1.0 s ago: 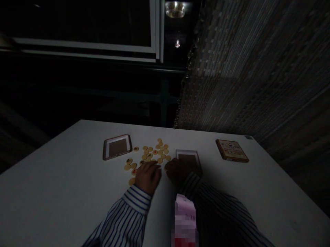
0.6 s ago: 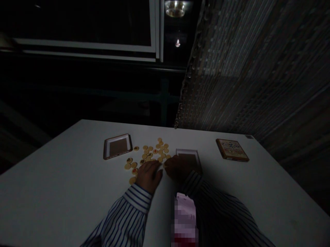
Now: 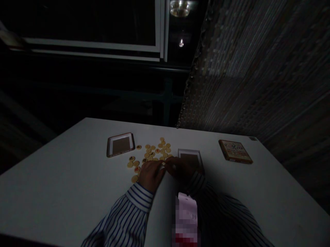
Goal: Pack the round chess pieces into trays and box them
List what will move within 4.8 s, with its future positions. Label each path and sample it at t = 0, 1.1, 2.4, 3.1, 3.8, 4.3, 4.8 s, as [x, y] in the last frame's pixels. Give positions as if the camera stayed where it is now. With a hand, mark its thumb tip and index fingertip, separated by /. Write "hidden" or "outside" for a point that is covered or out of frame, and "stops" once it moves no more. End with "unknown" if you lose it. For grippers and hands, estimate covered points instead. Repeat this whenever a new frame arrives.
left hand: [163, 169]/[162, 162] [161, 167]/[161, 162] [151, 163]/[151, 160] [154, 168]/[154, 163] [156, 168]/[155, 163] stops

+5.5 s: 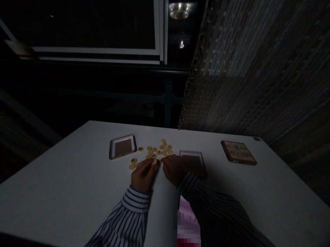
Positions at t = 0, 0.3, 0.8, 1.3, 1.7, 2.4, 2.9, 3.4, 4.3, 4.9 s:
round chess piece with black character: [155, 161] [155, 160] [155, 163] [156, 165] [158, 167] [160, 171] hidden hidden hidden hidden
left hand: [155, 166]/[155, 161] [154, 164]/[154, 160] [153, 162]/[153, 160] [154, 164]/[154, 161] [149, 161]/[149, 160] [144, 160]/[145, 159] [139, 161]/[140, 159] unknown
right hand: [164, 164]/[162, 163] [164, 164]/[162, 162] [162, 164]/[159, 161] [157, 169]/[156, 162] [159, 170]/[159, 165] [160, 174]/[162, 170] [160, 170]/[161, 164] [157, 167]/[156, 163] [151, 173]/[149, 172] [151, 173]/[149, 172]

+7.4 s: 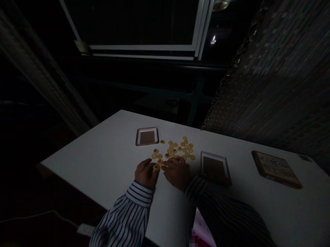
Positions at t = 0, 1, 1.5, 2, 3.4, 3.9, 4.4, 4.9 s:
round chess piece with red character: [163, 167] [165, 166] [170, 158] [170, 160] [166, 167] stops
left hand: [157, 169]/[155, 164] [158, 170]/[156, 163] [164, 160]/[165, 153] [170, 165]/[169, 158] [166, 169]/[166, 164] [167, 169]/[166, 164] [162, 158]/[160, 153] [163, 155]/[162, 153]
right hand: [165, 171]/[162, 169] [166, 168]/[165, 166] [172, 159]/[171, 158] [172, 160]/[172, 161] [182, 154]/[181, 152] [180, 158]/[178, 155] stops

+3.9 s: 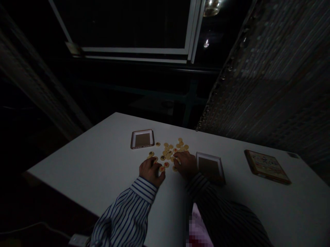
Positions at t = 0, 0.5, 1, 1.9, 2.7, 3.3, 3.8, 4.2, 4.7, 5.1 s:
round chess piece with red character: hidden hidden hidden [154, 148] [154, 150] [155, 152] [158, 155] stops
round chess piece with black character: hidden hidden hidden hidden hidden hidden hidden [149, 159] [149, 158] [149, 151]
left hand: [162, 171]/[161, 166] [157, 160]/[155, 155] [158, 157]/[157, 156] [155, 149]/[154, 147] [153, 150]/[154, 146] [153, 151]/[155, 148] [150, 156]/[149, 154] [151, 160]/[149, 157] [151, 159]/[150, 157] [149, 151]/[149, 150]
right hand: [175, 159]/[174, 156] [174, 160]/[173, 158] [173, 159]/[172, 158] [174, 159]/[172, 157] [172, 159]/[170, 156] [155, 154]/[154, 152] [157, 154]/[158, 154] [158, 155]/[158, 156] [163, 153]/[161, 152] [163, 153]/[160, 151]

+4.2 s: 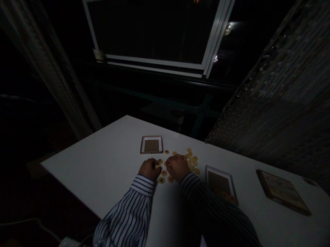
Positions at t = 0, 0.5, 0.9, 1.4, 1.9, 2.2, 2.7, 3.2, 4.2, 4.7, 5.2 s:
round chess piece with black character: [157, 166] [158, 166] [160, 159] [160, 159] [159, 157] [159, 161] [157, 168] [158, 169] hidden hidden hidden
round chess piece with black character: hidden hidden hidden hidden hidden hidden hidden [183, 171] [188, 161] [185, 165] [182, 168]
left hand: [159, 168]/[158, 164] [160, 167]/[159, 165] [161, 158]/[160, 158] [160, 158]/[159, 154] [162, 161]/[159, 155] [161, 164]/[160, 159] [157, 170]/[157, 164] [158, 171]/[157, 163] [188, 165]/[187, 158] [186, 167]/[185, 162] [182, 170]/[183, 166]
right hand: [168, 164]/[168, 165] [173, 163]/[171, 161] [173, 162]/[171, 160] [174, 162]/[171, 160] [174, 162]/[171, 159] [178, 159]/[176, 157] [184, 169]/[183, 166] [182, 172]/[182, 170] [190, 160]/[189, 161] [194, 159]/[192, 159] [195, 163]/[192, 163]

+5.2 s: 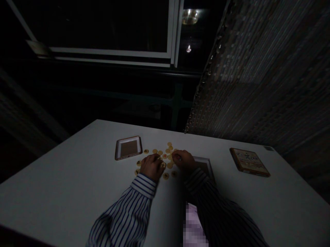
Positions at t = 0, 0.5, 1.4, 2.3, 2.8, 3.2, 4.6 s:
round chess piece with black character: [170, 165] [170, 165] [170, 165] [170, 165] [170, 165] [170, 165] [167, 158]
left hand: [163, 167]/[163, 162] [163, 168]/[163, 164] [162, 162]/[162, 159] [161, 161]/[161, 158] [160, 160]/[161, 157] [160, 160]/[161, 157] [166, 162]/[165, 155]
right hand: [174, 156]/[172, 157] [173, 161]/[171, 160] [171, 169]/[169, 162] [171, 169]/[169, 161] [171, 169]/[169, 162] [170, 169]/[168, 162] [169, 157]/[165, 157]

